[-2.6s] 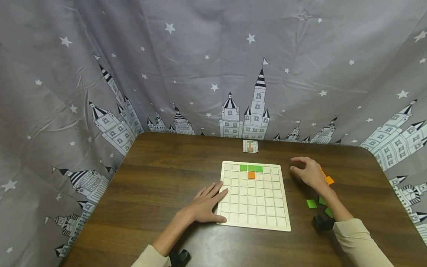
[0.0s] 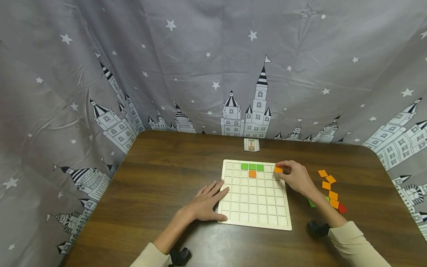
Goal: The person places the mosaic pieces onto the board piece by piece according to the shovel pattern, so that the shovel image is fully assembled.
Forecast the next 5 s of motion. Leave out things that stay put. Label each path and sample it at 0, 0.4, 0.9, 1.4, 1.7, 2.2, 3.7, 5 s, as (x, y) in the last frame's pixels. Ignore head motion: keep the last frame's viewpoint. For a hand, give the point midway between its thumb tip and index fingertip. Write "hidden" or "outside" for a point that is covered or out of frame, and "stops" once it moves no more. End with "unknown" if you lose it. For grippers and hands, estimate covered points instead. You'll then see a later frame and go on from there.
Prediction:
orange square tile: (278, 170) (264, 175) (256, 181) (255, 181) stops
right hand: (268, 170) (254, 176) (247, 181) (245, 181) (243, 181) (243, 182) (278, 169) (314, 174)

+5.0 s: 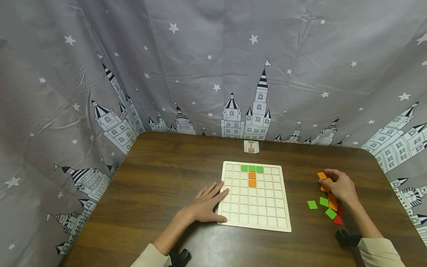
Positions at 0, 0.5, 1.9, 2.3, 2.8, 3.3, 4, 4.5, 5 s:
orange square tile: (322, 176) (321, 176) (286, 178) (272, 184) (259, 189) (255, 191) stops
right hand: (313, 175) (313, 176) (278, 178) (264, 183) (251, 188) (248, 190) stops

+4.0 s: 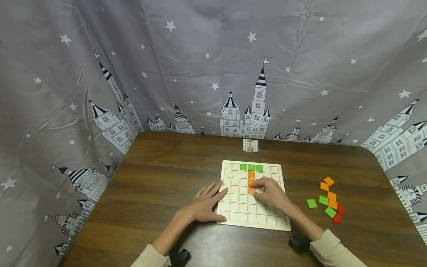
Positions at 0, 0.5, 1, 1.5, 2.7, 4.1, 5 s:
right hand: (244, 190) (244, 189) (245, 189) (271, 178) (319, 180) (322, 178) (323, 179)

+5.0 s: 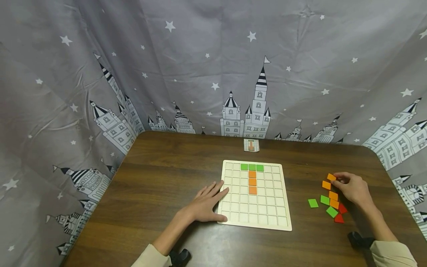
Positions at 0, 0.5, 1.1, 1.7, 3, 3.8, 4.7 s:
orange square tile: (332, 177) (321, 173) (282, 184) (262, 196) (254, 198) stops
right hand: (324, 179) (314, 174) (276, 184) (255, 196) (246, 197) (246, 199) (293, 177)

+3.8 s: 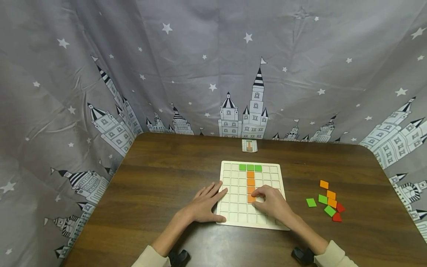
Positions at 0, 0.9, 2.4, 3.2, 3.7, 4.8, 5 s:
orange square tile: (324, 185) hidden (322, 183) (292, 185) (273, 195) (261, 199) (261, 199)
right hand: (245, 200) (291, 177) (309, 181) (280, 184) (261, 195) (249, 199) (249, 199)

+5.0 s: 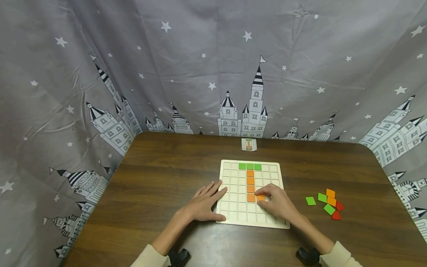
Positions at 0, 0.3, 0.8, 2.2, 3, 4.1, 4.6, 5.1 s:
orange square tile: (330, 194) (330, 194) (330, 194) (330, 194) (330, 192) (329, 188) (309, 184) (276, 186)
right hand: (248, 198) (248, 198) (248, 198) (318, 188) (321, 190) (320, 188) (300, 184) (267, 186)

